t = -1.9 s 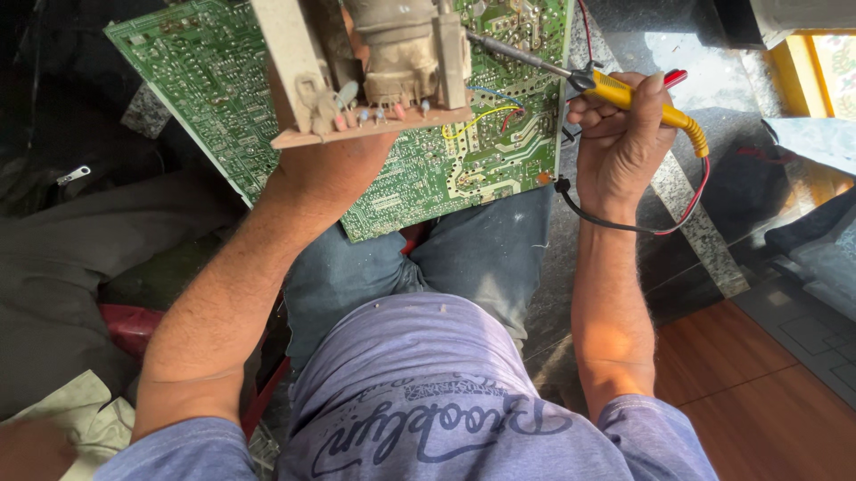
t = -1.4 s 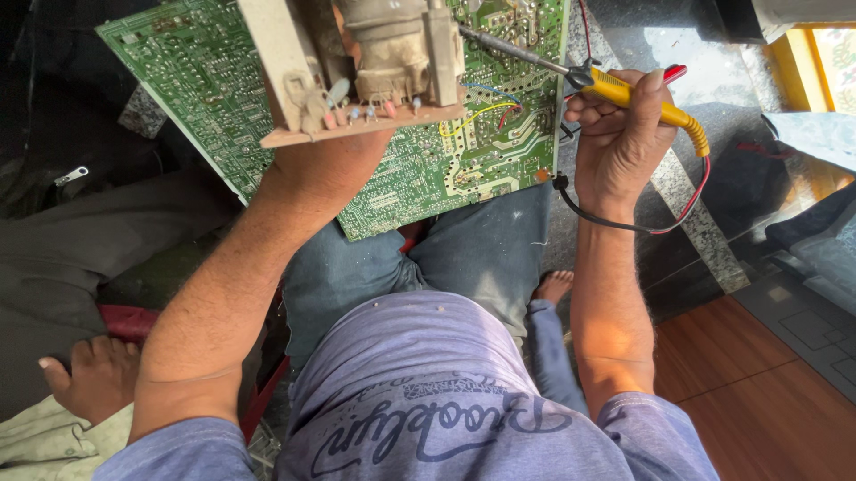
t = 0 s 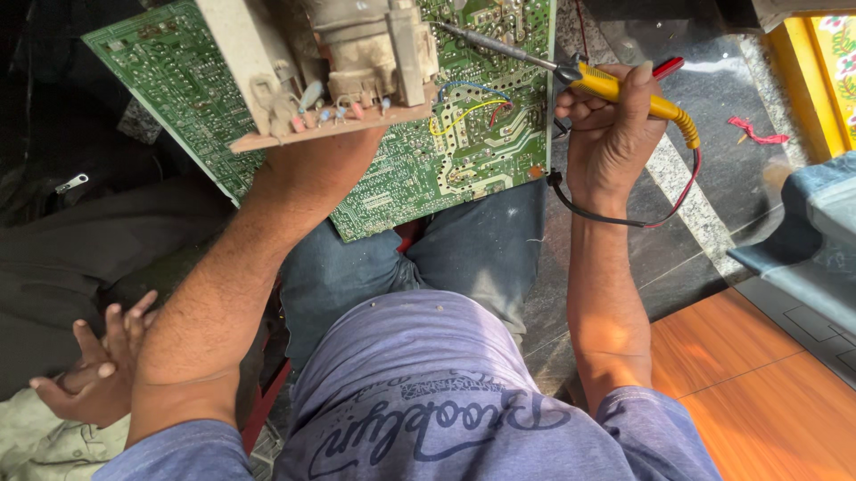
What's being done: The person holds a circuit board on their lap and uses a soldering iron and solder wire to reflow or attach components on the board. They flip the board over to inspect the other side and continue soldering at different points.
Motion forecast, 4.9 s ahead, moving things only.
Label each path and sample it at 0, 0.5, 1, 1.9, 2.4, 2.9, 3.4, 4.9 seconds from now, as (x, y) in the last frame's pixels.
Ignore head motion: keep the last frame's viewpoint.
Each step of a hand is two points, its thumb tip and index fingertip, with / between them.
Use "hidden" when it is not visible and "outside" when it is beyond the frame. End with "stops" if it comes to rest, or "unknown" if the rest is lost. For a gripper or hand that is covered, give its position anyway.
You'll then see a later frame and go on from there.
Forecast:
yellow soldering iron: (591, 81) (615, 84) (626, 155) (541, 153) (542, 147) (551, 133) (564, 117) (567, 108)
left hand: (368, 105)/(370, 99) (355, 101)/(349, 116) (362, 88)/(354, 78) (369, 84)/(366, 65) (368, 84)/(371, 72) (362, 90)/(359, 90) (368, 87)/(364, 94) (367, 85)/(368, 94)
right hand: (654, 77)/(604, 77) (671, 84)/(617, 83) (651, 184)/(651, 162) (573, 161)/(561, 146) (573, 153)/(558, 141) (591, 137)/(566, 127) (609, 116)/(582, 112) (612, 97)/(575, 105)

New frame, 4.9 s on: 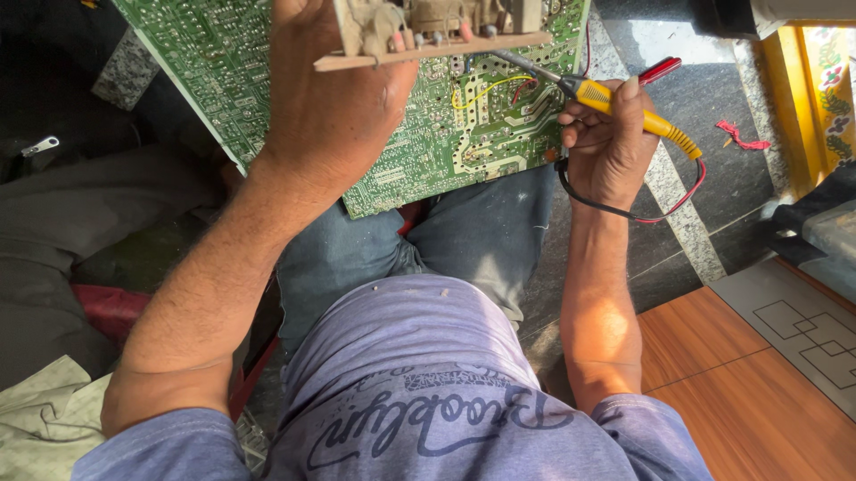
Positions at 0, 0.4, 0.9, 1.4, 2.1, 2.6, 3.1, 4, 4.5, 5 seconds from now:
yellow soldering iron: (591, 94) (599, 94) (591, 93) (598, 83) (600, 88) (601, 85) (626, 111) (558, 160) (552, 143) (527, 156)
left hand: (391, 48)/(391, 58) (396, 52)/(390, 51) (404, 43)/(389, 44) (402, 49)/(390, 53) (406, 45)/(392, 43) (409, 43)/(396, 51) (407, 42)/(393, 43) (414, 54)/outside (403, 52)/(395, 38) (408, 53)/(403, 33)
right hand: (641, 84)/(599, 91) (647, 87)/(609, 90) (641, 86)/(603, 88) (644, 75)/(618, 78) (649, 82)/(618, 84) (647, 74)/(618, 79) (671, 110)/(644, 105) (569, 164)/(578, 160) (562, 147)/(574, 138) (528, 165)/(540, 155)

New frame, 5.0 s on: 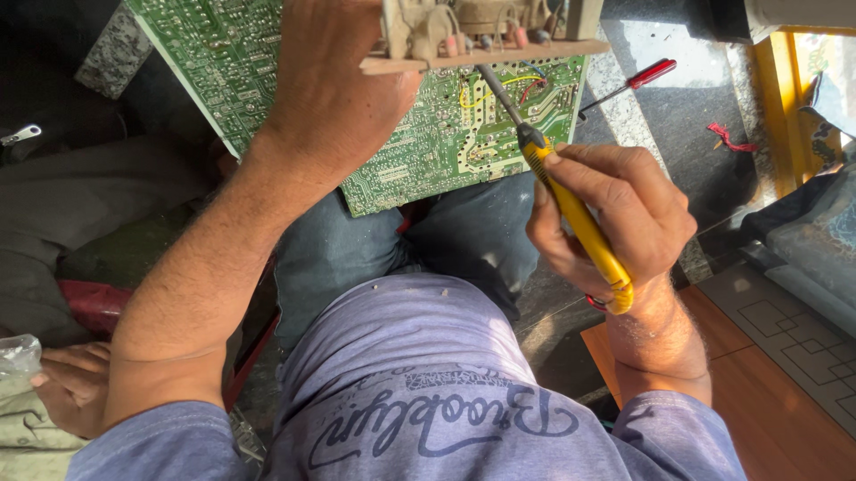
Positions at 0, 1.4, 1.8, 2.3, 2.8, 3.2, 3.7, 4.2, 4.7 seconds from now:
yellow soldering iron: (540, 158) (539, 155) (548, 153) (560, 134) (557, 145) (556, 139) (577, 150) (564, 139) (551, 148)
left hand: (418, 49)/(414, 29) (414, 46)/(405, 42) (415, 45)/(405, 43) (425, 43)/(406, 31) (406, 59)/(400, 33) (411, 51)/(405, 30) (395, 61)/(400, 28) (410, 58)/(418, 41) (423, 56)/(426, 38)
right hand: (540, 167)/(554, 158) (534, 171)/(552, 150) (548, 163)/(563, 150) (552, 151)/(575, 127) (555, 154)/(570, 142) (564, 148)/(574, 141) (588, 155)/(597, 150) (580, 141)/(584, 143) (549, 159)/(563, 145)

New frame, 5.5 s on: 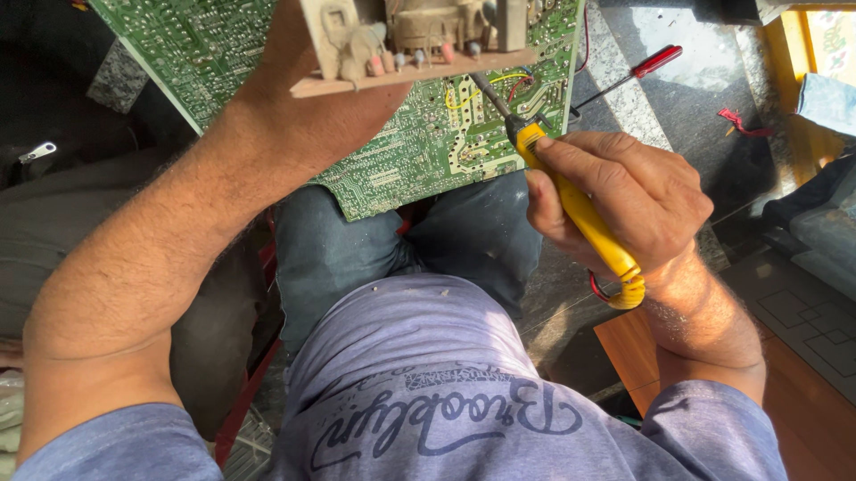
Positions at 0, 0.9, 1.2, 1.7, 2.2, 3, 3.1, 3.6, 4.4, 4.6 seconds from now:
yellow soldering iron: (535, 144) (557, 167) (537, 166) (531, 158) (509, 172) (509, 172) (509, 170) (505, 171) (512, 169) (512, 168)
left hand: (402, 79)/(401, 64) (391, 45)/(386, 56) (384, 45)/(397, 37) (391, 52)/(408, 38) (402, 51)/(383, 52) (394, 45)/(366, 63) (392, 43)/(363, 61) (382, 46)/(373, 60) (398, 39)/(388, 29) (395, 36)/(386, 28)
right hand: (528, 158)/(547, 146) (565, 181)/(577, 170) (539, 177)/(553, 167) (529, 168)/(545, 159) (500, 192)/(513, 176) (504, 193)/(519, 174) (505, 193)/(520, 173) (497, 197)/(511, 177) (506, 195)/(518, 174) (505, 192)/(520, 172)

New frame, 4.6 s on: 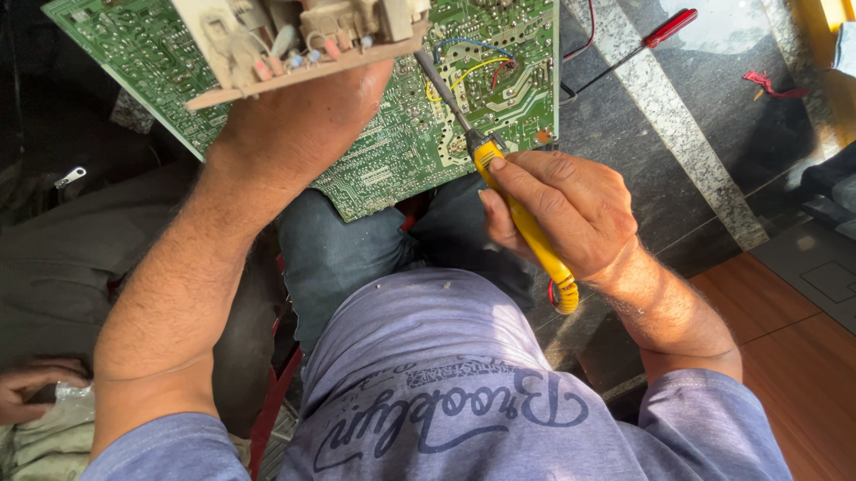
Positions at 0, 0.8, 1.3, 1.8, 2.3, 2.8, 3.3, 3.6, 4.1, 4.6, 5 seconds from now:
yellow soldering iron: (490, 159) (491, 163) (494, 159) (487, 162) (487, 161) (486, 162) (493, 159) (493, 157) (504, 150) stops
left hand: (372, 35)/(363, 28) (380, 42)/(361, 32) (386, 34)/(369, 22) (389, 40)/(367, 27) (377, 42)/(370, 18) (387, 36)/(361, 26) (382, 42)/(358, 19) stops
right hand: (486, 184)/(497, 163) (491, 187)/(497, 167) (494, 183)/(502, 161) (484, 186)/(492, 167) (483, 186)/(493, 165) (483, 187)/(492, 167) (488, 185)/(502, 161) (488, 186)/(504, 160) (505, 175)/(523, 153) (503, 179)/(522, 158) (499, 178)/(515, 156)

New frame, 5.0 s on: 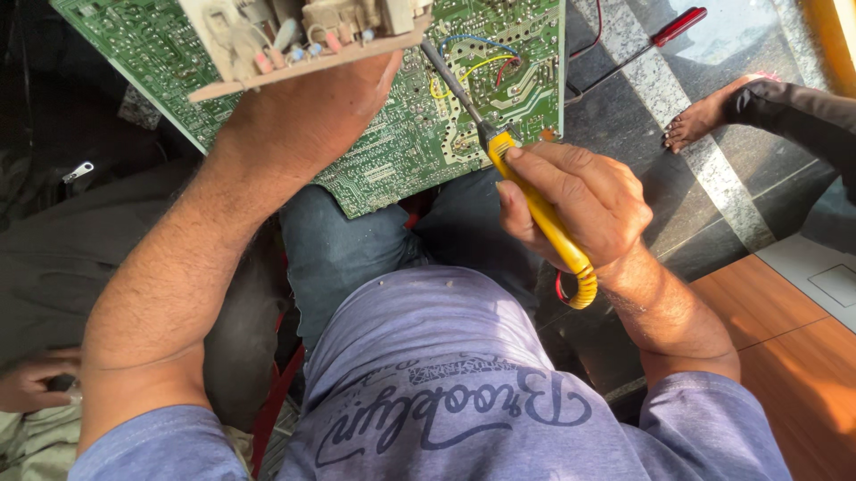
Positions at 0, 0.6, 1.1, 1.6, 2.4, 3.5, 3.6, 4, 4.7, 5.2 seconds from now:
yellow soldering iron: (504, 150) (503, 153) (517, 175) (506, 159) (534, 162) (525, 145) (525, 145) (525, 144) (518, 150) (517, 151)
left hand: (384, 35)/(368, 34) (381, 31)/(360, 27) (358, 30)/(350, 33) (371, 29)/(378, 7) (381, 41)/(361, 34) (373, 36)/(358, 52) (374, 37)/(362, 51) (366, 47)/(357, 26) (377, 40)/(363, 25) (378, 34)/(365, 29)
right hand: (504, 174)/(520, 151) (502, 181)/(517, 157) (518, 202)/(528, 179) (503, 179)/(517, 158) (568, 179)/(549, 158) (558, 161)/(536, 137) (559, 160)/(535, 137) (556, 159)/(535, 137) (547, 163)/(529, 142) (546, 165)/(528, 144)

